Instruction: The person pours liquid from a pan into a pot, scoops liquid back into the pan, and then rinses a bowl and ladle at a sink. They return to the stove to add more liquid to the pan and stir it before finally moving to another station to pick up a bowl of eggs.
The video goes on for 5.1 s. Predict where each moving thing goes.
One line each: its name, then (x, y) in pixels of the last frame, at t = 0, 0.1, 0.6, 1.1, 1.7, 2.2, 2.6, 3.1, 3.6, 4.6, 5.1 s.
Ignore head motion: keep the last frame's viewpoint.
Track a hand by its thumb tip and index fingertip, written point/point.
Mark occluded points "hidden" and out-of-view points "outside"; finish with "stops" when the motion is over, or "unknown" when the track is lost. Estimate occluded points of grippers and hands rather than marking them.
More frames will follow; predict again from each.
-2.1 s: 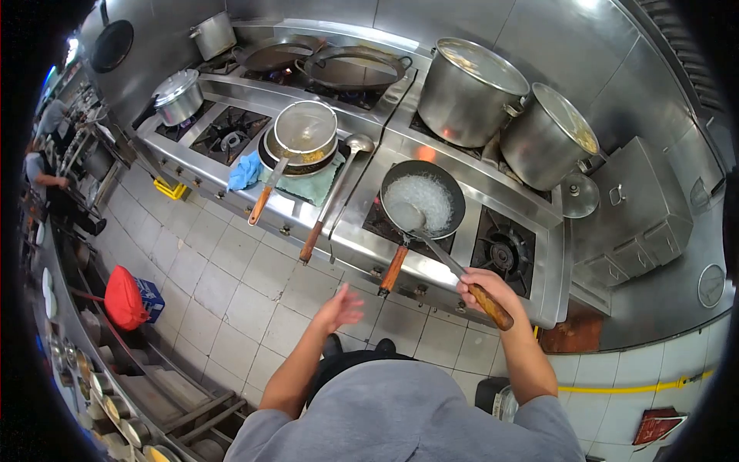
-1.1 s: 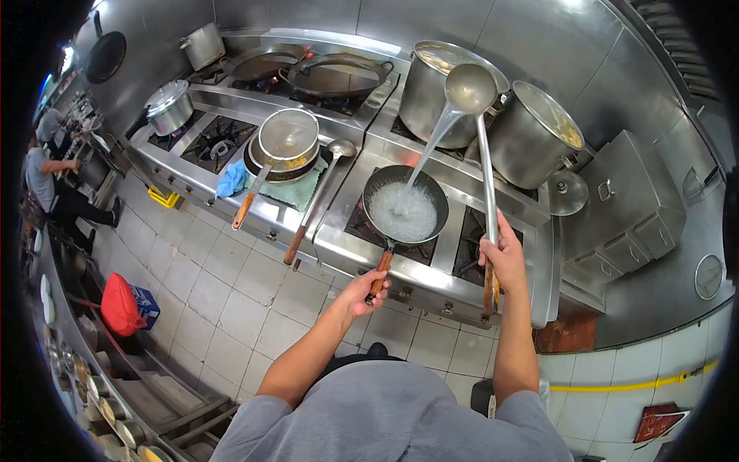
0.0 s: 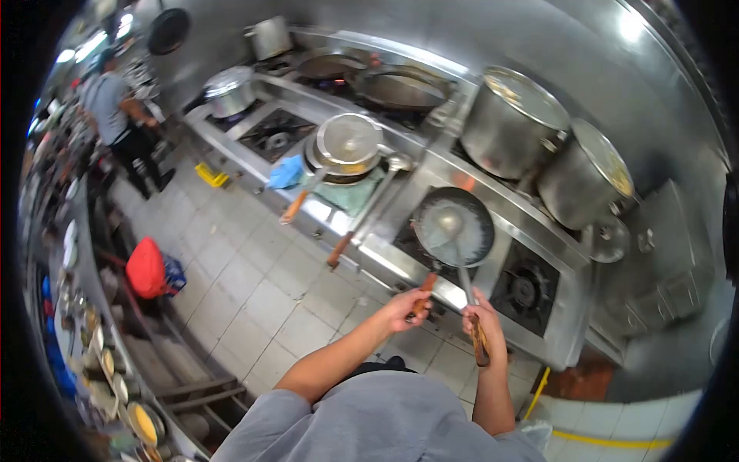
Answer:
left hand: (428, 292)/(428, 294) (427, 292)/(427, 294) (424, 287)/(426, 289) (419, 286)/(424, 296) (421, 288)/(426, 295) (422, 288)/(426, 296) (422, 287)/(426, 296) (422, 288)/(426, 298) (424, 288)/(427, 298) (420, 287)/(423, 296) (415, 284)/(419, 294)
right hand: (467, 312)/(473, 291) (460, 315)/(471, 292) (460, 322)/(469, 297) (463, 312)/(470, 290) (461, 315)/(467, 294) (454, 313)/(468, 287) (450, 311)/(456, 294) (460, 309)/(455, 300) (450, 312)/(455, 297) (455, 297)/(458, 282) (479, 326)/(477, 303)

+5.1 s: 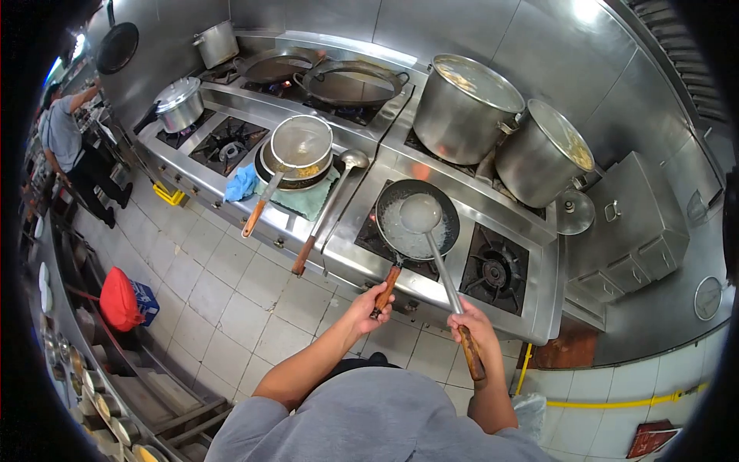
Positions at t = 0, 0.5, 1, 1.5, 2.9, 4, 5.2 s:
long steel ladle with wooden grip: (443, 275) (510, 221) (498, 204) (449, 289) (434, 283) (441, 286) (474, 253)
left hand: (384, 283)/(389, 292) (384, 284)/(390, 293) (382, 284)/(389, 291) (384, 286)/(389, 290) (378, 283)/(389, 288) (362, 284)/(368, 284) (415, 295)/(409, 296)
right hand: (455, 317)/(450, 294) (514, 282)/(515, 248) (493, 276)/(506, 239) (454, 311)/(453, 293) (433, 308)/(445, 279) (443, 316)/(446, 291) (488, 290)/(487, 263)

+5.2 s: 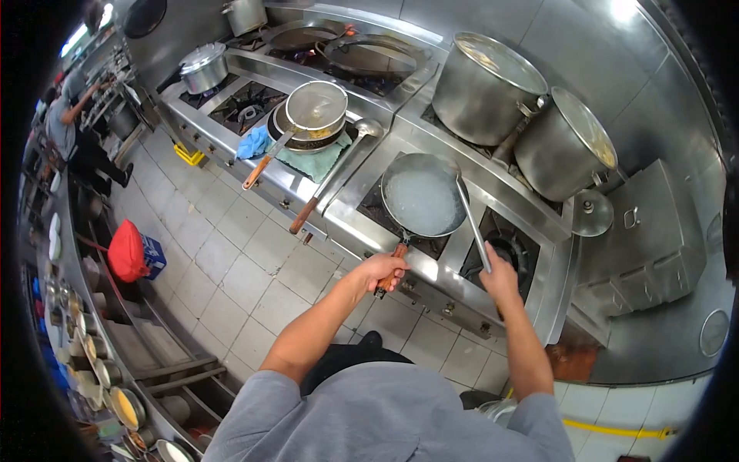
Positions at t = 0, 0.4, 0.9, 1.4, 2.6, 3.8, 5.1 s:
black frying pan with wooden handle: (424, 196) (382, 220) (225, 266) (136, 296) (83, 250) (42, 265) hidden
long steel ladle with wooden grip: (476, 231) (449, 239) (320, 270) (185, 322) (86, 213) (53, 239) (44, 254)
left hand: (405, 266)/(400, 267) (358, 317)/(356, 314) (247, 377)/(240, 373) (187, 364)/(186, 364) (109, 282)/(109, 286) (60, 265)/(60, 269) (57, 277)/(57, 280)
right hand: (486, 274)/(488, 244) (485, 291)/(479, 258) (377, 305)/(354, 276) (209, 341)/(207, 329) (107, 220)/(99, 206) (64, 226)/(60, 227) (52, 236)/(49, 242)

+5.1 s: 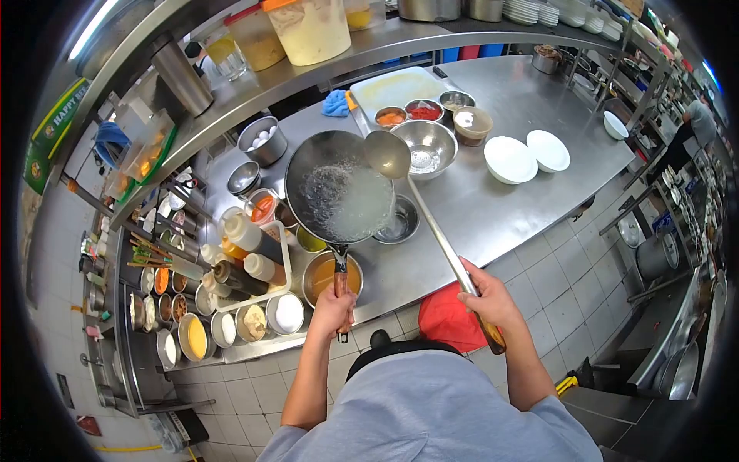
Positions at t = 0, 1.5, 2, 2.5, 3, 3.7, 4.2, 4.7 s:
black frying pan with wooden handle: (339, 187) (350, 179) (355, 177) (361, 174) (375, 176) (360, 165) (321, 213) (255, 290)
long steel ladle with wooden grip: (436, 231) (449, 237) (453, 237) (445, 237) (439, 262) (438, 255) (378, 282) (286, 367)
left hand: (356, 296)/(350, 295) (357, 295)/(353, 292) (359, 296)/(354, 295) (359, 297)/(351, 296) (360, 293)/(349, 292) (360, 286)/(352, 288) (355, 331)/(349, 327) (277, 414)/(279, 408)
right hand: (460, 297)/(460, 260) (469, 299)/(469, 264) (474, 300)/(474, 264) (466, 290)/(467, 255) (465, 310)/(464, 278) (460, 313)/(459, 280) (412, 318)/(397, 291) (437, 353)/(426, 342)

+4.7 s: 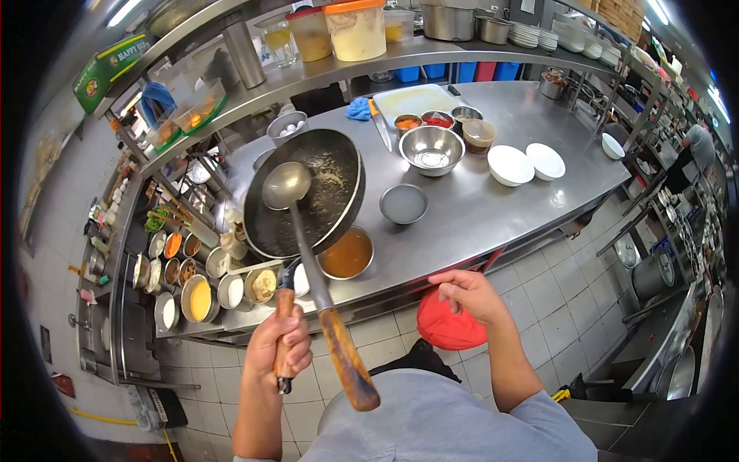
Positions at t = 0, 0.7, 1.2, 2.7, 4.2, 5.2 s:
black frying pan with wooden handle: (304, 194) (174, 302) (159, 343) (181, 386) (127, 382) (92, 330)
long steel ladle with wooden grip: (312, 271) (200, 381) (194, 378) (209, 391) (141, 370) (99, 333)
small steel bowl: (403, 204) (403, 204) (397, 199) (350, 133) hidden hidden
left hand: (292, 320)/(294, 317) (203, 429)/(206, 421) (206, 406)/(207, 400) (227, 402)/(229, 398) (142, 393)/(144, 394) (98, 338)/(99, 340)
right hand: (442, 289)/(432, 282) (430, 223)/(430, 221) (413, 208)/(417, 208) (356, 137)/(356, 137) (139, 368)/(143, 371) (139, 316)/(143, 316)

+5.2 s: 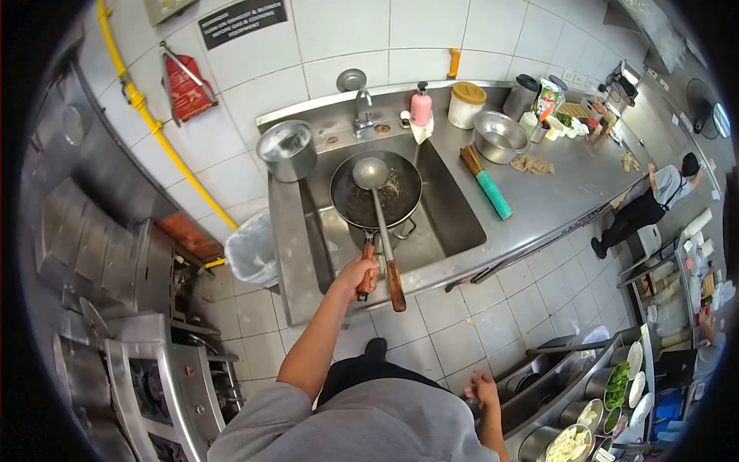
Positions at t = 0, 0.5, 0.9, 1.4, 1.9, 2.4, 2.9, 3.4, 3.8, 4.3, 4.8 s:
chrome faucet: (361, 113) (361, 113) (360, 104) (379, 104) (379, 104) (379, 104) (379, 104) (379, 104) (368, 107) hidden hidden
left hand: (378, 264)/(374, 265) (381, 220)/(370, 220) (380, 122)/(373, 109) (470, 183)/(471, 185) (519, 247)/(518, 248) (584, 250)/(580, 249) (595, 211)/(591, 213) (431, 137)/(429, 139) (384, 120)/(382, 122) (488, 131)/(485, 131) (626, 246)/(625, 244)
right hand: (475, 376)/(472, 375) (493, 363)/(491, 363) (543, 296)/(541, 296) (533, 323)/(529, 325) (532, 319)/(528, 319) (556, 326)/(552, 329) (584, 293)/(582, 292) (581, 253)/(577, 256) (575, 265)/(573, 266) (580, 294)/(578, 298) (625, 278)/(621, 280)

